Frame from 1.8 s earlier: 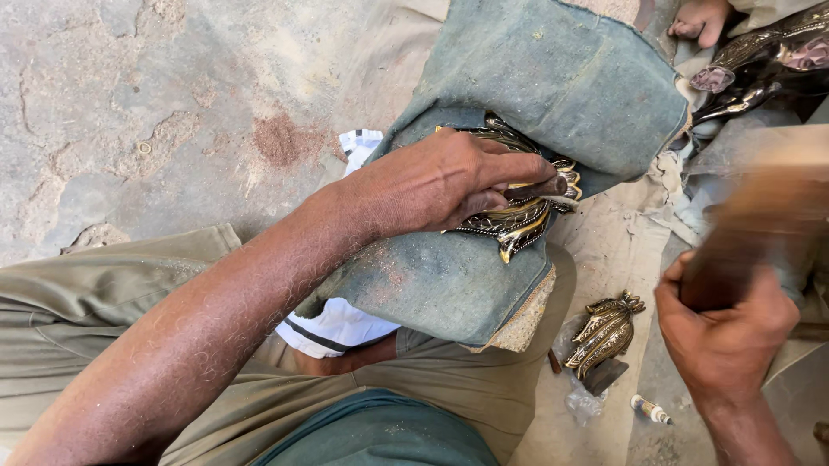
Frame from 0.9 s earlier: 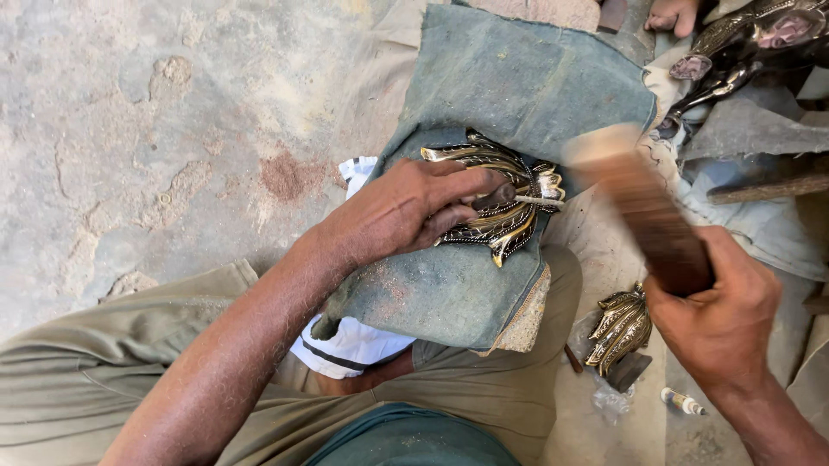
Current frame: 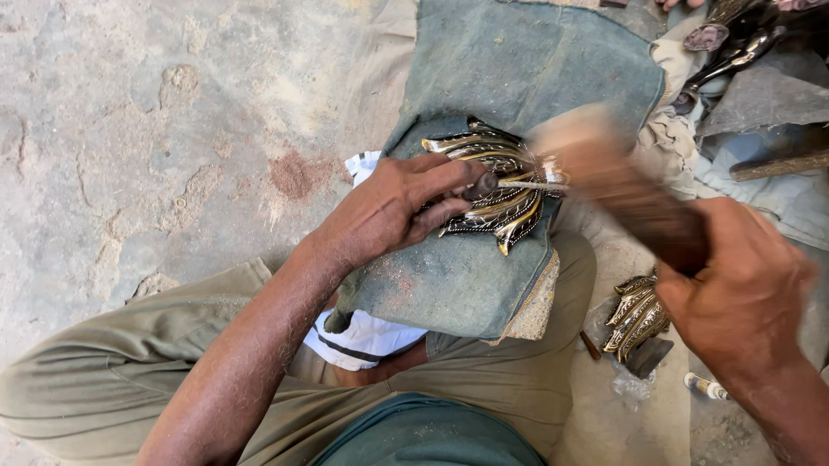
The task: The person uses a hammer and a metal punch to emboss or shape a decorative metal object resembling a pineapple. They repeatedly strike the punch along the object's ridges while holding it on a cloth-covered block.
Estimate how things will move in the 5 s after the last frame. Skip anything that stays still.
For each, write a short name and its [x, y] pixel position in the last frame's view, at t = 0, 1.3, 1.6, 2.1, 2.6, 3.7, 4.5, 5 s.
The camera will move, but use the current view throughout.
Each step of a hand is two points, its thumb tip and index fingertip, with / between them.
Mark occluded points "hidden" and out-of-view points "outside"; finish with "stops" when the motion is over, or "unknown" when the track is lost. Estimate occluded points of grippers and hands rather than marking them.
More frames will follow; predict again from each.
wooden mallet stick: [628, 194] [591, 213] [733, 191] [628, 277] [585, 298] [620, 192] [635, 212] [684, 168]
dark metal punch: [479, 186] hidden [471, 193] [318, 203] hidden [392, 188] [429, 159] [454, 139]
thin beige rope: [521, 185] [521, 185] [521, 185] [521, 185] [521, 185] [501, 194] [516, 211] [528, 205]
left hand: [467, 209]/[481, 173] [466, 212]/[465, 188] [461, 210]/[471, 185] [335, 220]/[326, 217] [384, 257]/[400, 254] [392, 206]/[387, 207] [413, 225]/[411, 204] [444, 156]/[429, 157]
right hand: [665, 251]/[685, 224] [670, 250]/[672, 221] [645, 242]/[665, 242] [577, 318]/[590, 285] [578, 295]/[563, 281] [559, 232]/[577, 202] [569, 248]/[582, 245] [613, 231]/[636, 186]

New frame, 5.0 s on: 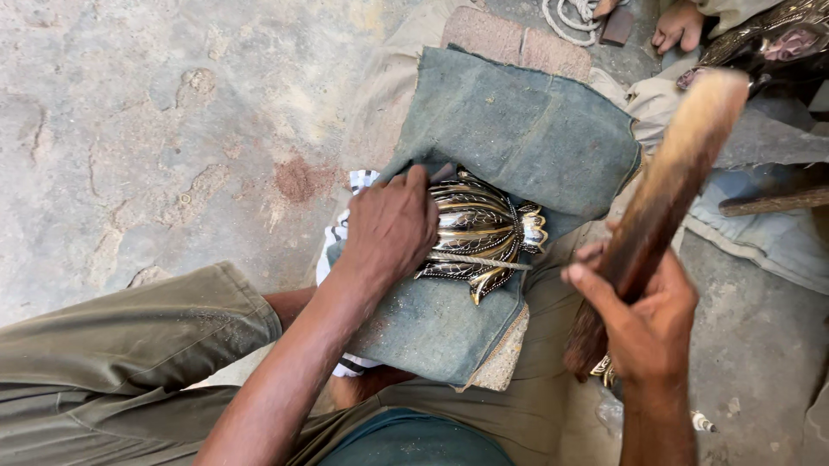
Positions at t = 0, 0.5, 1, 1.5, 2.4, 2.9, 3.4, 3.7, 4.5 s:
wooden mallet stick: [650, 223] [576, 84] [550, 97] [554, 105] [570, 107] [565, 99] [594, 99] [535, 132] [542, 115]
dark metal punch: [440, 172] [445, 158] [456, 165] [380, 157] [399, 161] [399, 158] [400, 158] [397, 158] [406, 153]
large pineapple-shaped metal ornament: [470, 230] [472, 217] [484, 223] [460, 214] stops
blue-green cloth: [479, 205] [470, 190] [466, 198] [467, 208] [436, 178] stops
left hand: [429, 187]/[416, 186] [439, 184]/[423, 183] [444, 190]/[430, 189] [389, 186]/[390, 157] [400, 180]/[398, 143] [401, 185]/[399, 160] [401, 184]/[402, 150] [402, 184]/[403, 154] [403, 186]/[403, 142]
right hand: [580, 274]/[606, 234] [534, 108]/[559, 79] [526, 131]/[551, 128] [534, 146]/[558, 122] [580, 175]/[578, 118] [568, 175]/[535, 119] [576, 164]/[565, 121] [583, 175]/[555, 126] [566, 162]/[548, 102]

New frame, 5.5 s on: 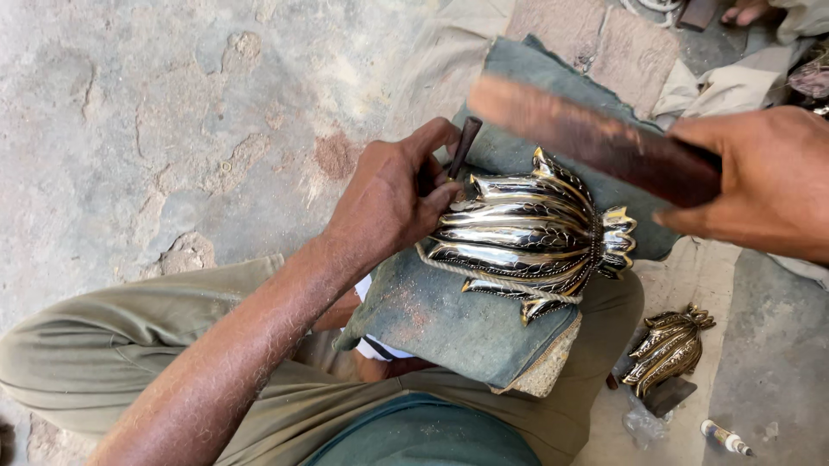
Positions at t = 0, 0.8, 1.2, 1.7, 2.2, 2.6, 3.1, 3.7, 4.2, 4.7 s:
wooden mallet stick: [609, 145] [752, 116] [622, 128] [667, 163] [783, 317] [796, 305] outside outside [685, 224] [744, 193]
dark metal punch: [460, 153] [459, 156] [455, 160] [429, 165] [549, 177] [570, 204] [563, 198] [559, 195] [545, 194] [539, 194]
left hand: [453, 192]/[453, 151] [456, 194]/[452, 154] [455, 195]/[451, 152] [443, 185]/[432, 143] [530, 208]/[562, 161] [537, 219]/[590, 187] [531, 219]/[571, 180] [532, 215]/[570, 176] [533, 213]/[566, 174] [518, 217]/[548, 173]
right hand: [655, 214]/[656, 165] [652, 181]/[678, 144] [662, 208]/[685, 195] [659, 248]/[694, 224] [698, 352]/[742, 288] [690, 329]/[725, 306] [736, 288]/[758, 263] [728, 275]/[756, 261] [724, 276]/[742, 253] [718, 251]/[744, 234]

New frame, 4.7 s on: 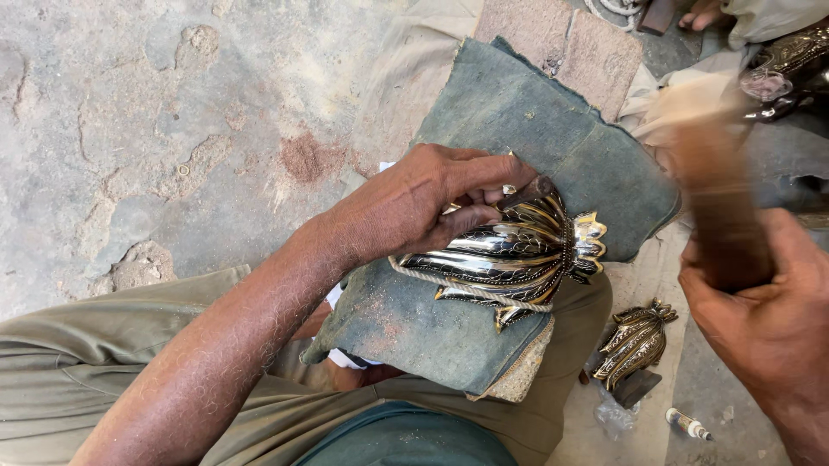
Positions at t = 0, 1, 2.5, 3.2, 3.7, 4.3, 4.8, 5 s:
wooden mallet stick: [716, 194] [717, 181] [735, 137] [637, 175] [723, 133] [719, 136] [616, 178] [624, 176]
dark metal punch: [522, 195] [509, 183] [493, 176] [486, 176] stops
left hand: [500, 218]/[532, 175] [489, 211]/[519, 161] [480, 211]/[493, 168] [476, 209]/[496, 161] [471, 209]/[494, 165] [468, 211]/[493, 162] stops
right hand: [691, 250]/[715, 234] [696, 243]/[710, 229] [697, 242]/[714, 203] [697, 244]/[711, 211] [678, 245]/[692, 206] [669, 229]/[688, 185] [669, 243]/[674, 203] [666, 237]/[669, 190]

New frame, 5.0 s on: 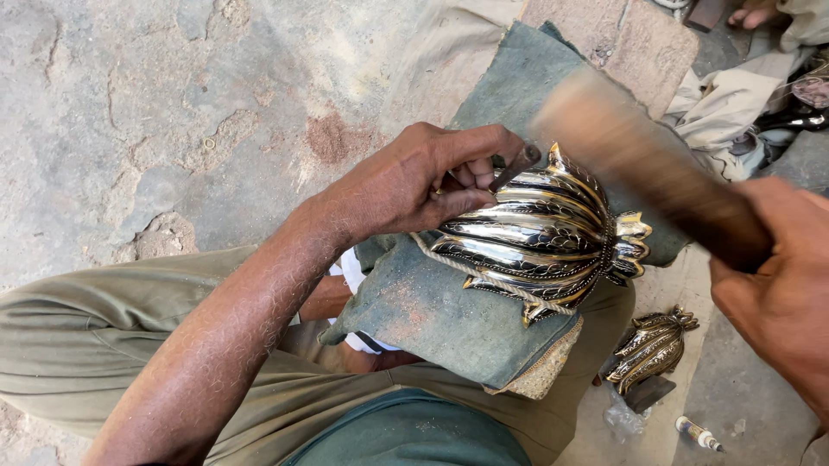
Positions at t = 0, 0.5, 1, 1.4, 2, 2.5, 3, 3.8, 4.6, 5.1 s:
wooden mallet stick: [658, 175] [683, 155] [757, 138] [700, 147] [783, 148] [775, 149] [793, 169] [742, 338] [760, 230] [705, 234]
dark metal punch: [512, 170] [505, 168] [505, 167] [502, 165] [501, 162] [498, 168] [469, 152] [480, 274] [523, 315] [548, 322]
large pineapple-shaped metal ornament: [538, 234] [538, 234] [538, 234] [538, 234] [538, 234] [538, 234] [538, 234] [538, 234] [548, 248] [540, 246]
thin beige rope: [487, 280] [487, 280] [487, 280] [487, 280] [487, 280] [487, 280] [487, 280] [522, 307] [516, 311] [523, 301]
left hand: [489, 204]/[518, 156] [485, 202]/[510, 154] [481, 199]/[515, 150] [483, 199]/[515, 148] [480, 198]/[509, 148] [483, 198]/[511, 152] [462, 179]/[482, 133] [460, 304]/[476, 265] [479, 332]/[512, 298] [513, 326]/[538, 297]
right hand: [698, 241]/[706, 192] [722, 251]/[715, 213] [714, 236]/[721, 212] [701, 226]/[708, 192] [710, 213]/[735, 186] [710, 230]/[723, 204] [690, 260]/[719, 226] [561, 322]/[599, 314] [625, 293]/[681, 271] [597, 287]/[633, 275]

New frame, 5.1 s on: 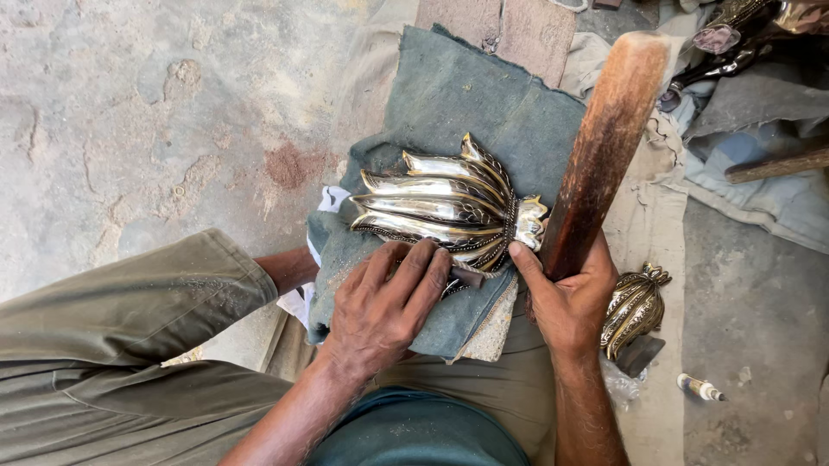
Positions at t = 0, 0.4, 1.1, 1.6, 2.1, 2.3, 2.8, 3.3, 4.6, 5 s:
wooden mallet stick: [596, 168] [666, 205] [693, 236] [706, 251] [622, 223] [612, 221] [694, 200] [710, 273] [714, 256] [720, 248]
dark metal punch: [462, 276] [397, 186] [537, 174] [536, 179] [529, 181] [524, 178] [521, 175] [529, 181] [509, 191] [508, 190]
left hand: [434, 288]/[444, 252] [423, 223]/[415, 200] [508, 195]/[540, 156] [509, 199]/[546, 163] [503, 195]/[540, 161] [498, 198]/[527, 162] [497, 197]/[531, 159] [494, 196]/[532, 163] [478, 188]/[527, 163] [480, 192]/[522, 163]
right hand: [517, 242]/[545, 222] [558, 260]/[591, 236] [600, 279]/[629, 257] [640, 260]/[670, 242] [634, 258]/[646, 236] [632, 268]/[648, 246] [632, 265]/[649, 244] [635, 269]/[667, 251] [616, 291]/[650, 281] [614, 296]/[650, 287]

